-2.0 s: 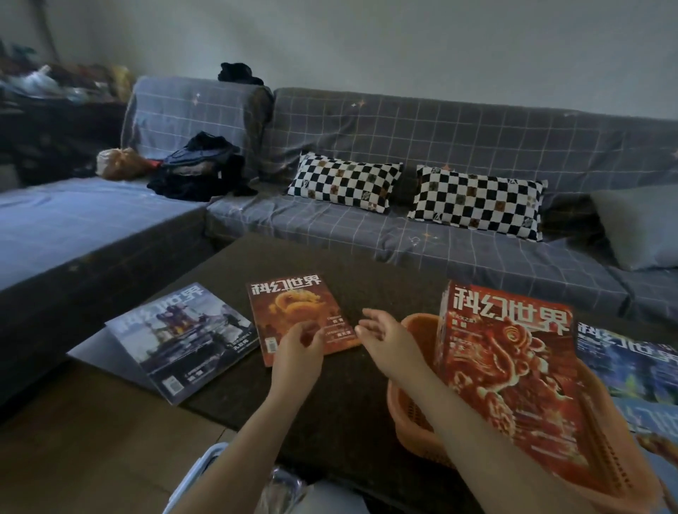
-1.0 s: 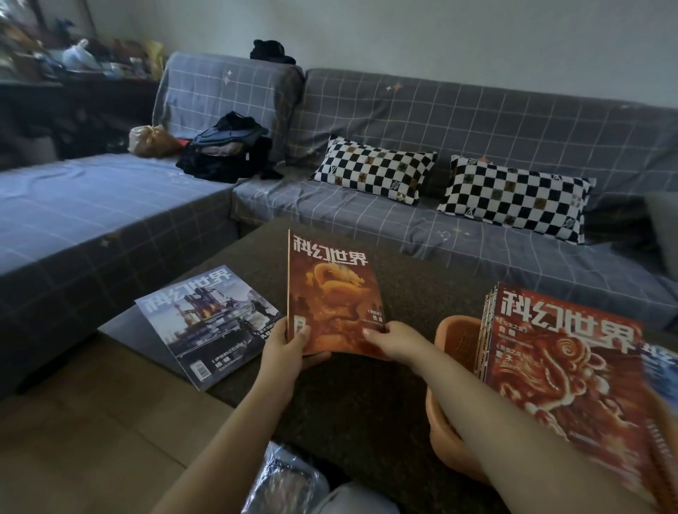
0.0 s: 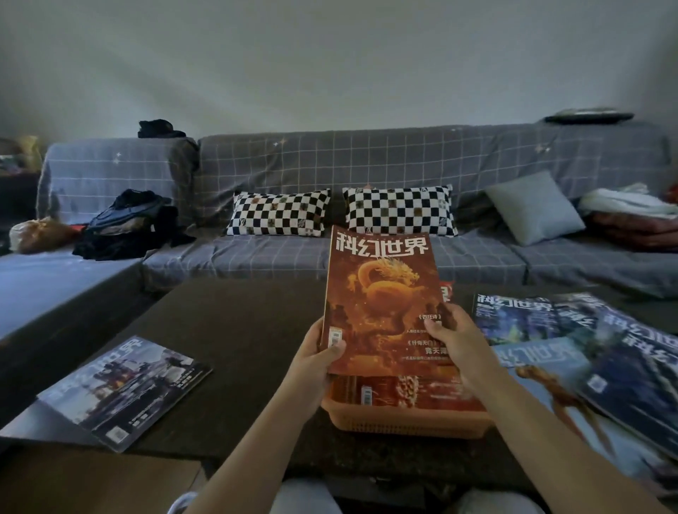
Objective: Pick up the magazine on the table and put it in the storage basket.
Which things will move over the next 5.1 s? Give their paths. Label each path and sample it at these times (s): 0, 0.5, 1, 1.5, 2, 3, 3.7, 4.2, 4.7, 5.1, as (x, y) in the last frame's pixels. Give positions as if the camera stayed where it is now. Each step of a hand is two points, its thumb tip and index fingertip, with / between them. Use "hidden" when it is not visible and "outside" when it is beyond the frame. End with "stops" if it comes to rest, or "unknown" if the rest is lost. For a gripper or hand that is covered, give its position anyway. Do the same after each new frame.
orange dragon cover magazine: (386, 303) (418, 337) (407, 347) (408, 346) (413, 340) hidden (412, 340) stops
grey rocket cover magazine: (125, 390) (125, 390) (125, 390) (125, 390) (125, 390) (133, 386) (155, 415) (178, 413) (295, 366) (396, 352)
left hand: (347, 336)/(339, 316) (377, 349)/(368, 332) (362, 351)/(368, 338) (369, 349)/(373, 337) (323, 343)/(321, 326) (115, 420)/(118, 406) (105, 449)/(82, 459) (125, 468)/(126, 460) (236, 419)/(242, 406) (344, 381)/(345, 368)
right hand: (421, 318)/(430, 305) (453, 351)/(462, 325) (443, 359)/(451, 340) (440, 356)/(450, 340) (405, 342)/(419, 316) (187, 385)/(191, 369) (203, 407)/(220, 392) (228, 427)/(250, 420) (342, 390)/(360, 373) (445, 375)/(450, 365)

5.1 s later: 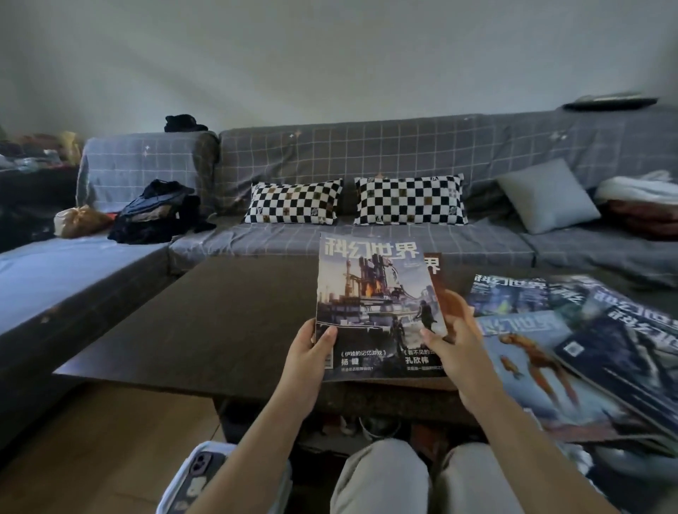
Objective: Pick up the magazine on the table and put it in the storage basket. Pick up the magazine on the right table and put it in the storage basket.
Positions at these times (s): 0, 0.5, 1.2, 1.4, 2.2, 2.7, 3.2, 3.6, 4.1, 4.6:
grey rocket cover magazine: (379, 307) (406, 295) (403, 307) (402, 308) (403, 309) (390, 309) stops
dark blue spacecraft cover magazine: (627, 362) (627, 362) (627, 362) (627, 362) (627, 362) (627, 362) (627, 362) (655, 346) (620, 316) (466, 257)
left hand: (332, 327)/(335, 319) (370, 303)/(365, 300) (362, 307)/(358, 302) (362, 307)/(362, 302) (372, 310)/(355, 302) (464, 303)/(464, 288) (562, 339)/(553, 329) (580, 351)/(571, 349) (531, 327)/(531, 324) (409, 293)/(412, 272)
right hand: (418, 324)/(426, 318) (429, 319)/(447, 291) (431, 318)/(435, 314) (429, 314)/(433, 311) (425, 311)/(437, 308) (513, 320)/(517, 310) (631, 387)/(648, 384) (643, 401)/outside (631, 369)/(646, 371) (502, 301)/(525, 275)

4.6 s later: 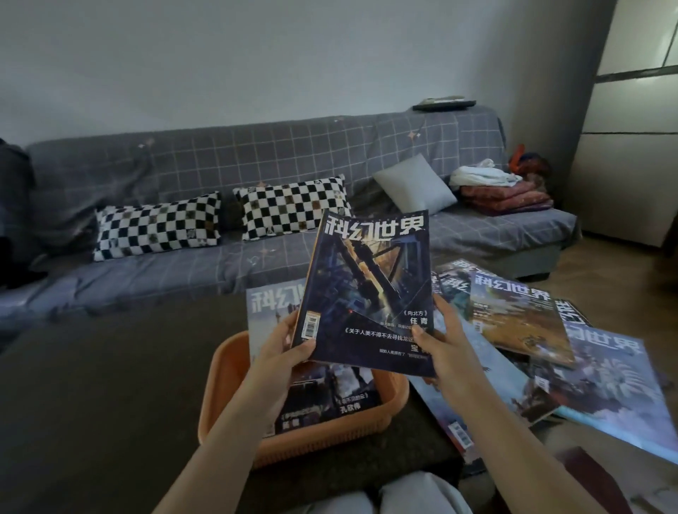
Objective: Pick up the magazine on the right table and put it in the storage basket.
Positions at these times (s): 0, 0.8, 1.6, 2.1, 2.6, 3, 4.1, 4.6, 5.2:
dark blue spacecraft cover magazine: (369, 291) (305, 347) (309, 349) (304, 350) (304, 350) (304, 350) (304, 350) hidden hidden
light blue robot cover magazine: (482, 376) (482, 376) (482, 376) (482, 376) (456, 374) (468, 380) (322, 318) (304, 344) (306, 346)
left hand: (314, 340)/(312, 313) (259, 373)/(243, 351) (254, 371)/(244, 354) (371, 363)/(369, 340) (449, 405)/(430, 379) (451, 409)/(422, 381) (280, 349)/(277, 323) (266, 370)/(253, 347) (257, 371)/(244, 353)
right hand: (411, 324)/(426, 291) (354, 357)/(349, 332) (345, 356)/(341, 340) (434, 356)/(425, 347) (518, 386)/(525, 381) (520, 386)/(529, 394) (374, 333)/(381, 320) (355, 359)/(358, 343) (354, 359)/(356, 345)

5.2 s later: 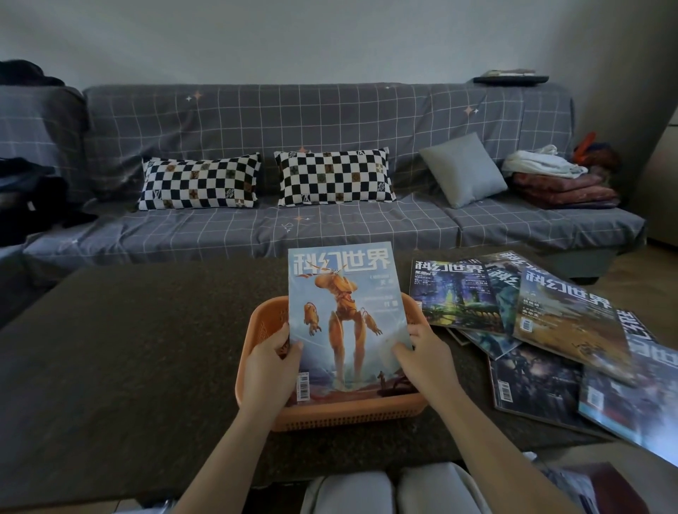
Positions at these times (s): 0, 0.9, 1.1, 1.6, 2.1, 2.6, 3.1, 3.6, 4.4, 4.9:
orange desert cover magazine: (570, 321) (570, 321) (570, 321) (576, 320) (574, 340) (575, 345) (450, 286) (361, 303) (348, 321) (348, 321)
left hand: (296, 338)/(285, 319) (464, 334)/(454, 307) (509, 340)/(497, 316) (532, 326)/(520, 315) (537, 341)/(528, 341) (519, 359)/(511, 338) (389, 321)/(382, 300) (312, 337)/(304, 321) (300, 345)/(290, 326) (311, 329)/(304, 322)
right hand: (396, 341)/(399, 328) (519, 348)/(519, 329) (568, 360)/(567, 343) (602, 370)/(616, 371) (622, 379)/(642, 393) (622, 404)/(628, 414) (498, 341)/(506, 322) (404, 334)/(412, 306) (386, 338)/(400, 310) (377, 323)/(383, 323)

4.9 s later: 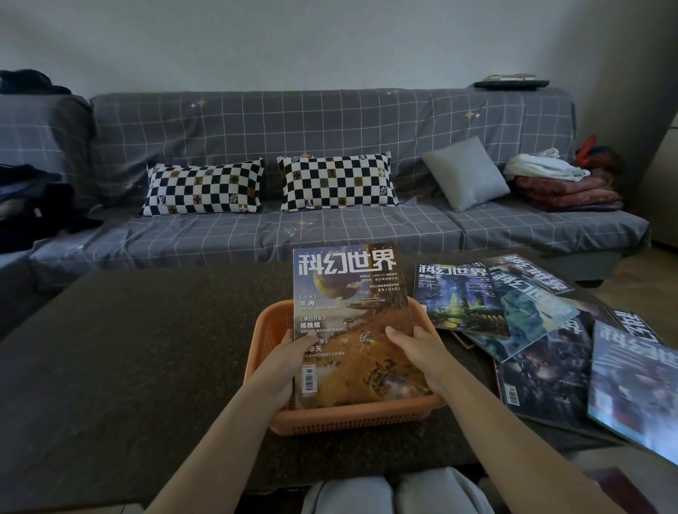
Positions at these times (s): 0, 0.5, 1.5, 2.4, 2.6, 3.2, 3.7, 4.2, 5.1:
orange desert cover magazine: (354, 324) (355, 327) (349, 303) (346, 298) stops
purple-green forest cover magazine: (460, 299) (460, 299) (460, 299) (460, 299) (460, 299) (460, 299) (460, 299) (461, 292) (549, 288)
left hand: (317, 333)/(310, 326) (323, 331)/(320, 334) (321, 306)/(299, 277) (312, 284)/(283, 268) (313, 284)/(284, 268) (347, 312)/(344, 308) (478, 305)/(469, 292) (468, 303)/(446, 283) (499, 287)/(499, 280)
right hand: (383, 327)/(388, 327) (375, 318)/(389, 298) (372, 307)/(374, 287) (365, 287)/(377, 269) (365, 288)/(375, 275) (399, 308)/(417, 286) (505, 317)/(513, 311) (480, 311)/(503, 324) (609, 342)/(604, 323)

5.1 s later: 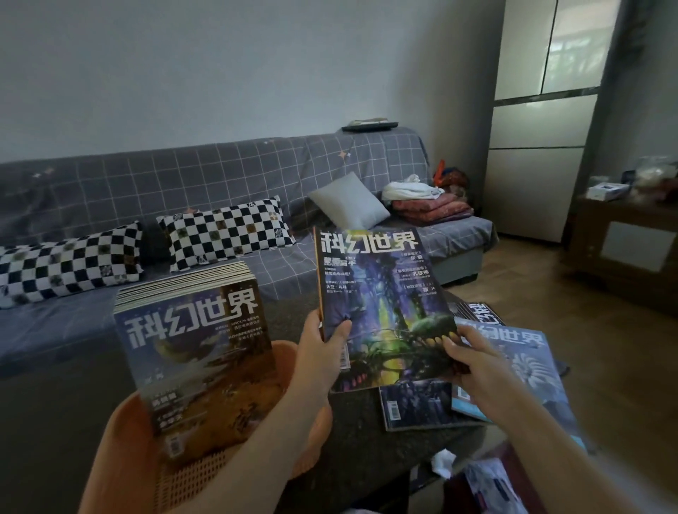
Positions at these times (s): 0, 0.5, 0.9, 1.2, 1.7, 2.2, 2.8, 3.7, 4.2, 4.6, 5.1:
purple-green forest cover magazine: (383, 308) (251, 329) (209, 369) (213, 375) (214, 374) (213, 373) (206, 371) stops
pale blue white-swirl cover magazine: (519, 376) (519, 376) (519, 376) (519, 376) (519, 376) (519, 376) (519, 376) (519, 376) (504, 374) (495, 372) (365, 313)
left hand: (346, 318)/(343, 312) (177, 360)/(187, 355) (151, 413)/(133, 393) (152, 412)/(139, 404) (149, 406)/(137, 400) (145, 405)/(136, 393) (206, 414)/(210, 411) (407, 367)/(409, 368) (468, 376)/(456, 375) (441, 371)/(440, 372) (300, 347)/(299, 336)
right hand: (439, 342)/(435, 327) (305, 351)/(311, 326) (257, 380)/(258, 354) (265, 376)/(267, 349) (266, 373)/(273, 349) (263, 372)/(267, 346) (267, 391)/(279, 363) (449, 379)/(454, 371) (505, 394)/(542, 394) (516, 401)/(536, 406) (409, 345)/(422, 325)

